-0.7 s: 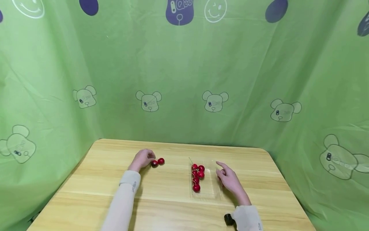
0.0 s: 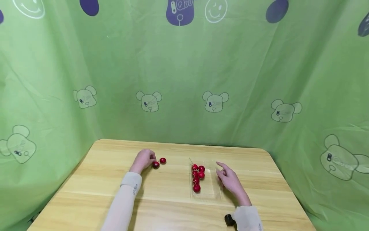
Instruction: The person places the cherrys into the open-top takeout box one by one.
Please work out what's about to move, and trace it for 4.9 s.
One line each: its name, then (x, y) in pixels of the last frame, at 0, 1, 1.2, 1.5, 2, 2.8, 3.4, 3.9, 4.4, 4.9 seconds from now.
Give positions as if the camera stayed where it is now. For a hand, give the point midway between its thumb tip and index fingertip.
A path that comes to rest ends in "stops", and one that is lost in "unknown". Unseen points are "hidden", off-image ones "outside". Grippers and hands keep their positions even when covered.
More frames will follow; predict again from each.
red cherry: (163, 160) (166, 155) (168, 154) (171, 154) (181, 155) (195, 168) (203, 178) (205, 182) stops
left hand: (165, 160) (170, 155) (172, 154) (174, 153) (183, 154) (198, 165) (206, 173) (208, 178) stops

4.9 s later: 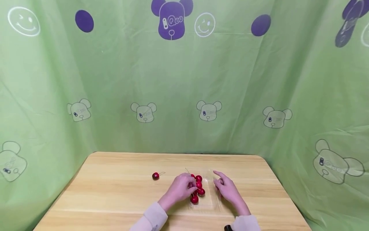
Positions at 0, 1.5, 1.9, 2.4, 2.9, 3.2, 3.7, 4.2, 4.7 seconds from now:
red cherry: (156, 176) hidden hidden hidden (161, 177) (162, 177) (165, 176) (167, 176) (170, 174)
left hand: (205, 187) (179, 170) (172, 171) (173, 168) (174, 166) stops

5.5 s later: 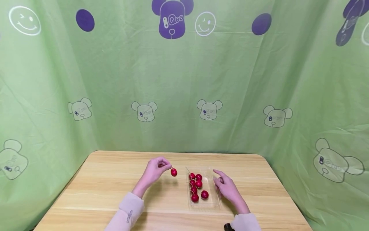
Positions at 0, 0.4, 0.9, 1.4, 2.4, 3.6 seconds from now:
red cherry: (174, 172) (178, 175) (186, 179) (193, 184) (200, 194) (200, 198)
left hand: (180, 165) (184, 167) (190, 171) (195, 177) (205, 188) (205, 192)

